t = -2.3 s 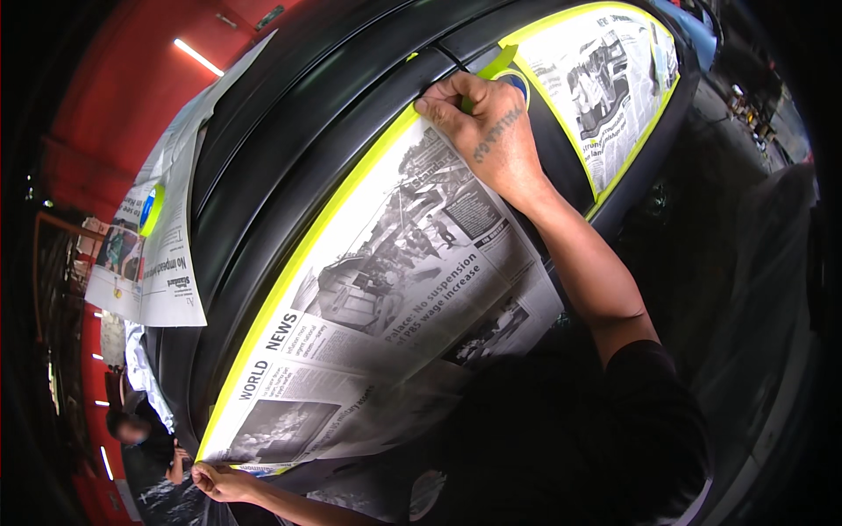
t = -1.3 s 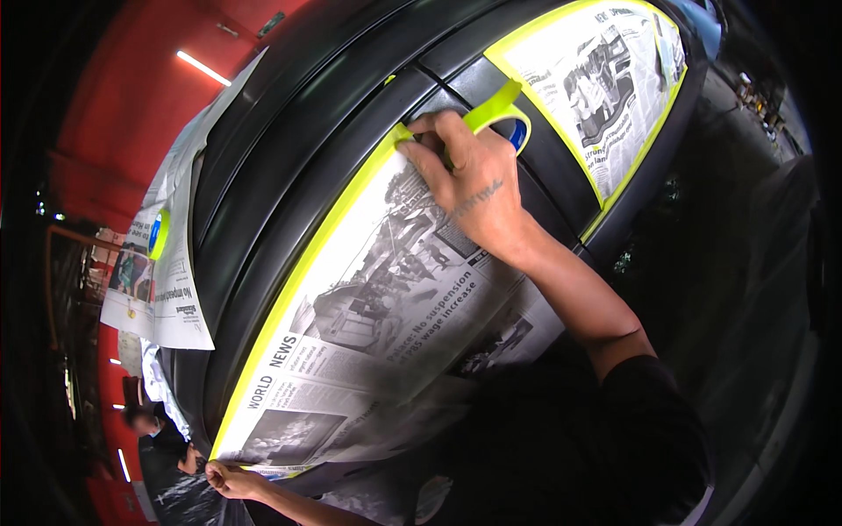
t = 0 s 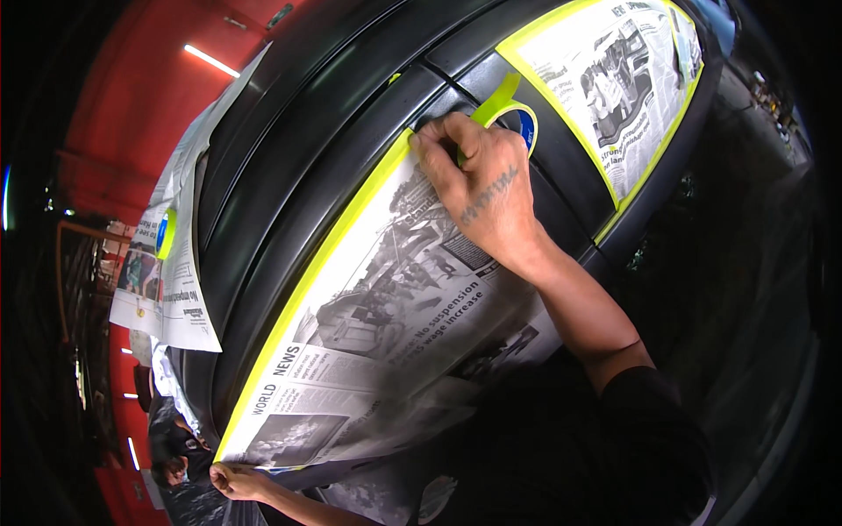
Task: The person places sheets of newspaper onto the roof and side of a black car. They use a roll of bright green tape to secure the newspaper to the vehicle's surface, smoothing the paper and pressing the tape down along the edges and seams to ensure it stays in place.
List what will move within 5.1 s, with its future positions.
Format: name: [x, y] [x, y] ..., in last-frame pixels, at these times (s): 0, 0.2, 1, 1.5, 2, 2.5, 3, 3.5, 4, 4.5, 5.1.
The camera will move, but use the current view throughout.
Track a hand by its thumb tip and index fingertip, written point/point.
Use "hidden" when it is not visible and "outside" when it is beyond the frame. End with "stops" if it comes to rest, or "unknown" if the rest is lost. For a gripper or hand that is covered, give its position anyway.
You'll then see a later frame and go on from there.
newspaper sheet edged with green tape: [395, 329] [395, 328] [395, 326] [396, 327] [394, 327] [396, 327] [398, 325] [397, 325] [401, 321] [379, 333] [373, 338]
roll of bright green tape: [508, 128] [507, 125] [509, 120] [520, 139] [512, 134] [510, 133] [509, 130] [519, 141] [515, 147] [501, 146] [503, 144]
right hand: [427, 143]/[436, 148] [425, 141]/[434, 146] [423, 141]/[439, 143] [431, 152]/[440, 137] [426, 145]/[435, 142] [429, 144]/[438, 142] [431, 147]/[439, 143] [432, 151]/[428, 130] [444, 170]/[409, 131] stops

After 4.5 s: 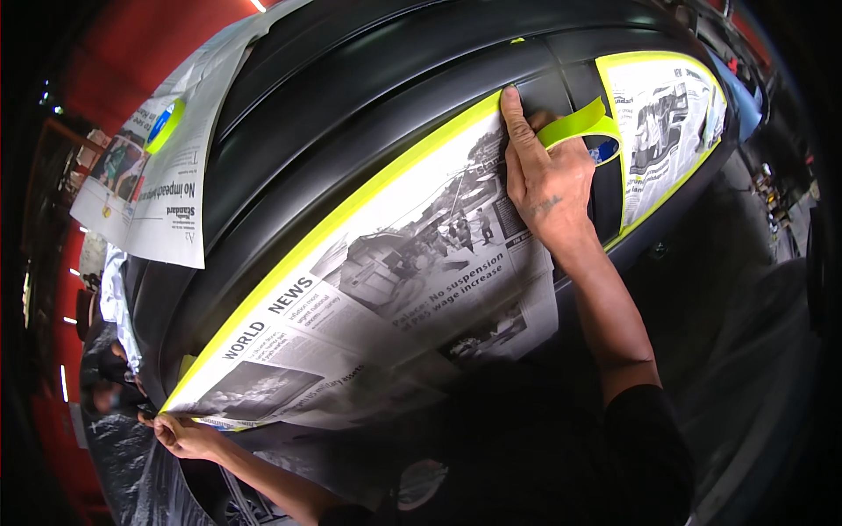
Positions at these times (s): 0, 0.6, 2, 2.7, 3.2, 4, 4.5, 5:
newspaper sheet edged with green tape: [392, 287] [382, 291] [382, 293] [373, 309] [369, 305] [384, 313] [393, 322] [381, 314]
roll of bright green tape: [581, 139] [578, 139] [559, 163] [551, 166] [537, 174] [551, 150] [535, 136] [536, 138]
left hand: [158, 416]/[159, 412] [151, 412]/[155, 416] [153, 382]/[156, 382] [166, 430]/[168, 429] [151, 382]/[152, 381] [196, 481]/[198, 479] [213, 516]/[214, 512] [174, 455]/[177, 455]
right hand: [520, 140]/[504, 89] [517, 144]/[505, 91] [493, 167]/[474, 103] [487, 170]/[459, 109] [476, 183]/[445, 120] [489, 163]/[460, 110] [480, 165]/[447, 114] [476, 159]/[439, 115]

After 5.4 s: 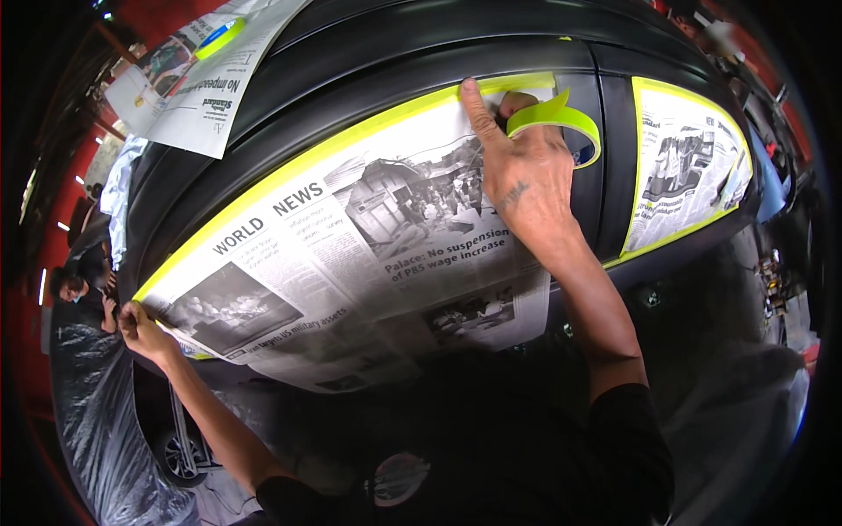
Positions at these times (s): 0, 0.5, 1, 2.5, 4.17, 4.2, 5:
newspaper sheet edged with green tape: [368, 254] [360, 256] [356, 258] [351, 265] [331, 274] [331, 274] [319, 278]
roll of bright green tape: [558, 134] [545, 135] [528, 139] [475, 138] [362, 160] [359, 160] [333, 165]
left hand: [133, 304]/[131, 298] [140, 290]/[136, 286] [127, 289]/[132, 292] [138, 306]/[137, 306] [141, 286]/[142, 286] stops
right hand: [504, 142]/[463, 86] [489, 143]/[444, 93] [471, 145]/[431, 96] [419, 153]/[372, 115] [338, 190]/[267, 167] [336, 191]/[264, 169] [317, 198]/[249, 182]

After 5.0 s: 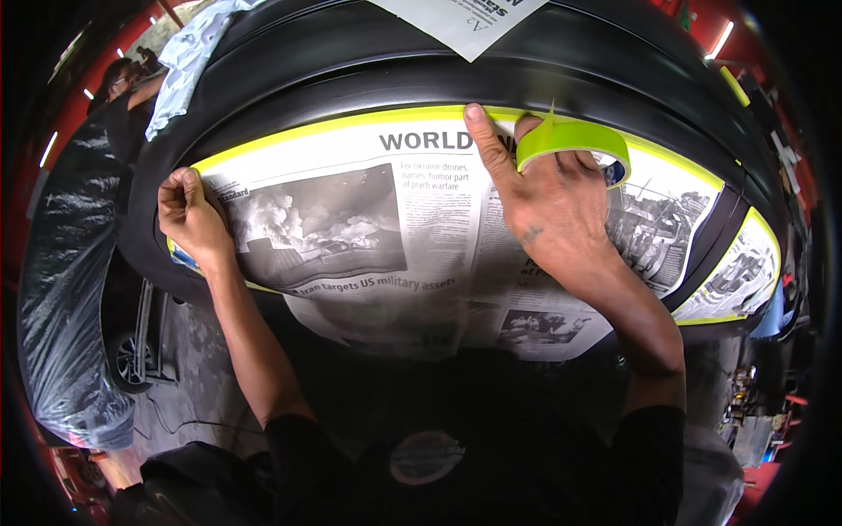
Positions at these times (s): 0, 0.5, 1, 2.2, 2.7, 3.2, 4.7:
newspaper sheet edged with green tape: [470, 247] [465, 247] [456, 245] [410, 251] [397, 253] [386, 250] [356, 256]
roll of bright green tape: [575, 151] [540, 140] [528, 136] [456, 119] [417, 116] [406, 114] [323, 118]
left hand: [187, 171]/[187, 172] [192, 171]/[191, 172] [195, 183]/[192, 186] [204, 171]/[205, 174] [208, 170]/[209, 173] [211, 173]/[213, 175] [218, 170]/[216, 177]
right hand: [514, 165]/[468, 107] [482, 161]/[440, 109] [472, 165]/[423, 111] [423, 157]/[351, 121] [390, 159]/[324, 126] [376, 159]/[320, 124] [305, 167]/[263, 141]

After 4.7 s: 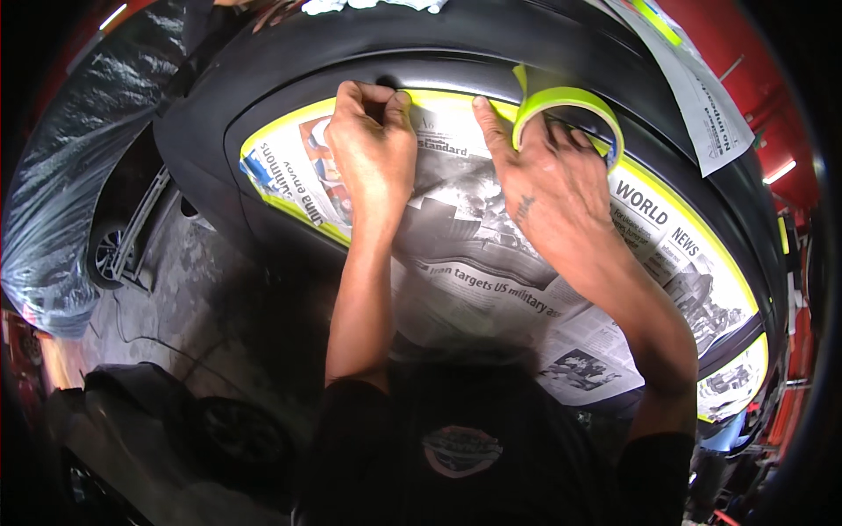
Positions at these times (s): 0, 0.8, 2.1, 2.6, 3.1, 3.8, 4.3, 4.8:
newspaper sheet edged with green tape: [533, 263] [651, 311] [574, 296] [528, 275] [562, 290] [564, 333] [586, 320] [578, 270]
roll of bright green tape: [570, 126] [697, 352] [605, 413] [622, 407] [600, 409] [620, 435] [653, 406] [604, 402]
left hand: [401, 94]/[392, 100] [647, 260]/[680, 242] [563, 418]/[586, 415] [428, 356]/[434, 340] [372, 283]/[369, 284] [332, 312]/[345, 291] [303, 263]/[295, 225] [366, 265]/[361, 259]
right hand: [517, 154]/[490, 101] [668, 330]/[701, 312] [595, 400]/[600, 391] [608, 389]/[609, 386] [608, 388]/[605, 386] [632, 422]/[625, 415] [649, 399]/[648, 396] [617, 375]/[614, 371]

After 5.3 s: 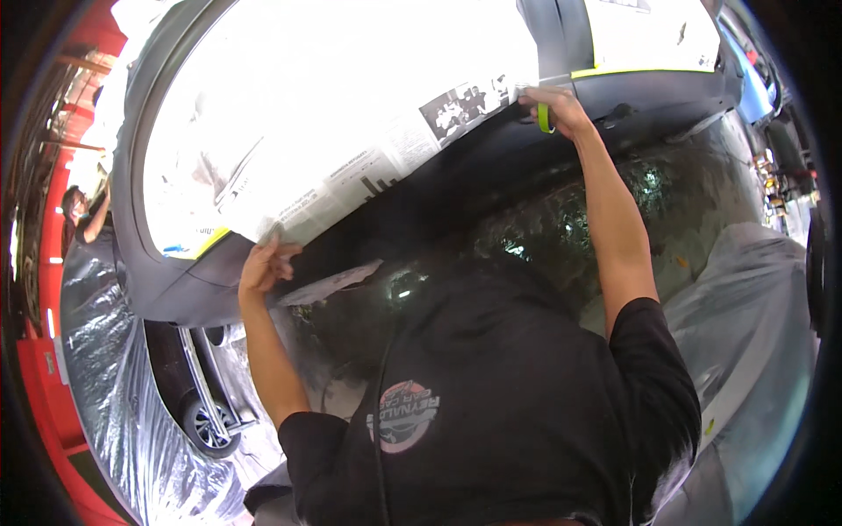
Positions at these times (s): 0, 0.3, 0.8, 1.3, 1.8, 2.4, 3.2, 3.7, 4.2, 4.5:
newspaper sheet edged with green tape: [353, 99] [368, 102] [362, 77] [357, 85] [360, 79] [375, 74] [349, 94] [351, 81] [354, 79] [364, 76]
roll of bright green tape: [545, 117] [561, 113] [548, 122] [542, 107] [535, 116] [476, 167] [461, 150] [439, 154] [552, 122] [597, 98]
left hand: [272, 232]/[284, 235] [244, 248]/[245, 226] [273, 222]/[278, 227] [243, 234]/[241, 222] [351, 235]/[356, 224] [395, 155]/[402, 138] [286, 245]/[275, 227] [260, 244]/[275, 212] [313, 130]/[333, 118] [310, 126]/[322, 118]
right hand: [531, 91]/[525, 93] [551, 95]/[545, 97] [527, 97]/[527, 101] [531, 90]/[531, 93] [527, 93]/[531, 89] [483, 134]/[470, 126] [461, 119]/[456, 117] [450, 131]/[430, 114] [557, 109]/[554, 87] [560, 88]/[551, 77]

